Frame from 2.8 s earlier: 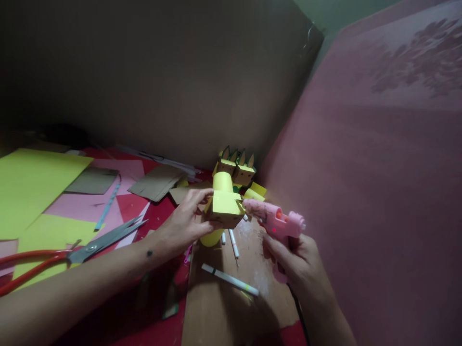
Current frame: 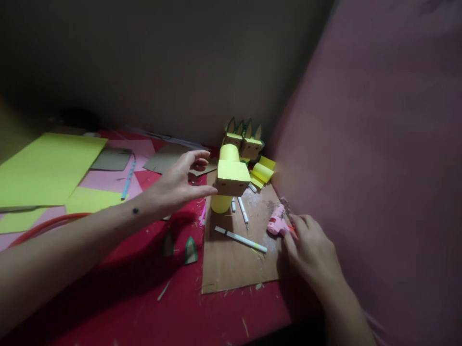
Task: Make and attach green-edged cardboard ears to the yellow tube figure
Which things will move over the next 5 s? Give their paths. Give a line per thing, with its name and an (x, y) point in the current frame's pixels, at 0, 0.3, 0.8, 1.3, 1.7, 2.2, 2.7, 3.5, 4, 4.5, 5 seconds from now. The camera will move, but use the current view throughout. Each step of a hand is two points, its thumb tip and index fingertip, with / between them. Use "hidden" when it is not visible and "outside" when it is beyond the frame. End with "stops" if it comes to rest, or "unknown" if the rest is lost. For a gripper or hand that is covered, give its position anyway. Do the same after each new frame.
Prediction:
green-edged cardboard ear: (168, 244) (168, 244) (170, 245) (166, 247) (183, 223) (208, 203) (222, 155) stops
green-edged cardboard ear: (191, 251) (191, 251) (188, 246) (181, 252) (188, 236) (221, 209) (264, 154) (250, 157) (248, 157) stops
left hand: (216, 187)/(209, 156) (176, 226)/(174, 218) (171, 247)/(167, 235) (172, 245)/(166, 236) (186, 223)/(184, 220) (213, 192)/(208, 192) (224, 148)/(226, 149) (226, 151)/(225, 152) stops
right hand: (286, 230)/(279, 220) (201, 258)/(198, 249) (189, 259)/(191, 246) (191, 258)/(189, 255) (179, 243)/(195, 238) (215, 219)/(219, 215) (257, 157)/(264, 158) (248, 159)/(250, 162) (248, 160)/(248, 163) stops

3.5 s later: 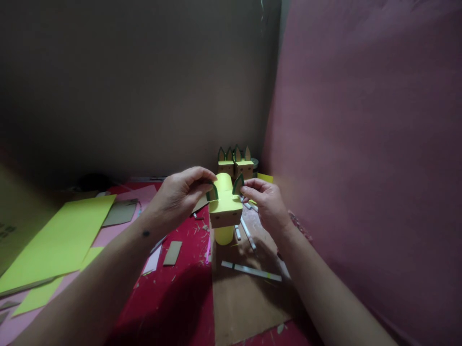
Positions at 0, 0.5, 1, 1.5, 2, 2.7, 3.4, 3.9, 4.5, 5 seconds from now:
left hand: (213, 186)/(215, 185) (213, 187)/(215, 186) (212, 187)/(215, 185) (213, 187)/(216, 186) (213, 187)/(214, 184) (212, 193)/(208, 199) (219, 192)/(203, 206) (219, 192)/(204, 205) (208, 193)/(199, 201) (213, 193)/(207, 198)

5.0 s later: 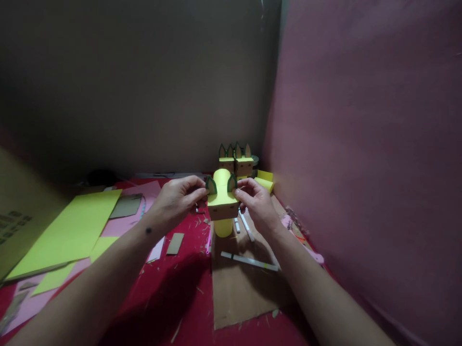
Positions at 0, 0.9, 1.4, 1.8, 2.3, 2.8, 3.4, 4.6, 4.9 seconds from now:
yellow tube figure with box head: (223, 204) (223, 204) (223, 204) (223, 204) (223, 204) (223, 204) (225, 202) (225, 193) (225, 193)
green-edged cardboard ear: (212, 185) (212, 186) (213, 185) (213, 185) (213, 186) (213, 183) (213, 181) (214, 165) (213, 166)
green-edged cardboard ear: (232, 184) (232, 184) (232, 184) (232, 184) (232, 184) (232, 183) (232, 178) (234, 163) (233, 164)
left hand: (214, 188)/(207, 192) (213, 188)/(207, 195) (215, 181)/(210, 186) (217, 181)/(210, 189) (216, 182)/(211, 188) (204, 186)/(200, 181) (220, 217)/(218, 209) (222, 216)/(220, 204) (222, 216)/(220, 204)
right hand: (231, 189)/(236, 189) (232, 191)/(235, 188) (224, 176)/(234, 184) (221, 175)/(233, 184) (222, 176)/(233, 185) (235, 179)/(235, 177) (217, 210)/(217, 201) unknown

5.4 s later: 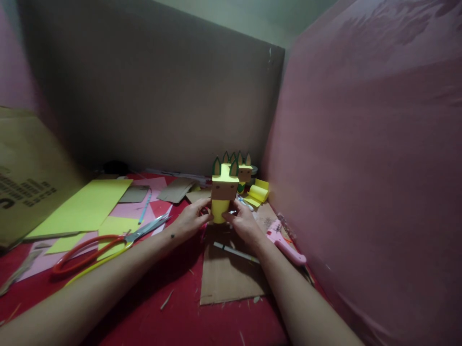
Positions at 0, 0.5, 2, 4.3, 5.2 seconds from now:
green-edged cardboard ear: (217, 167) (217, 168) (219, 172) (222, 180) (223, 180)
green-edged cardboard ear: (234, 168) (234, 169) (236, 174) (239, 180) (240, 180)

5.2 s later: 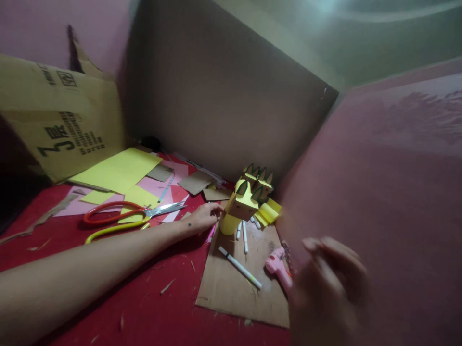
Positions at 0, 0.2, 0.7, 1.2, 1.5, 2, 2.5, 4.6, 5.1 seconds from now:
green-edged cardboard ear: (242, 188) (243, 188) (231, 182) (238, 184) (241, 187) stops
green-edged cardboard ear: (257, 194) (257, 193) (247, 188) (252, 191) (257, 192) stops
right hand: (277, 221)/(282, 210) (246, 212)/(249, 208) (222, 215)/(224, 209) (220, 219)/(222, 212) (222, 221)/(224, 214) (228, 222)/(231, 215) (243, 216)/(248, 211) (255, 218)/(253, 219) (260, 224)/(257, 221)

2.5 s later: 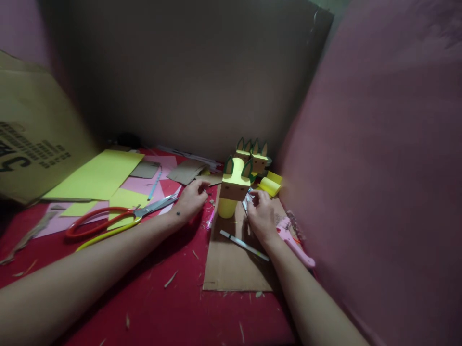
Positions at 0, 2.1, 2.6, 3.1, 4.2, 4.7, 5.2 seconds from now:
scissors with red and yellow handles: (137, 213) (137, 213) (137, 213) (137, 213) hidden (159, 205) (152, 198)
right hand: (243, 195)/(247, 189) (253, 195)/(252, 196) (259, 200)/(256, 197) (256, 202)/(253, 199) (249, 198)/(254, 193) (259, 198)/(252, 199) (245, 246)/(237, 244)

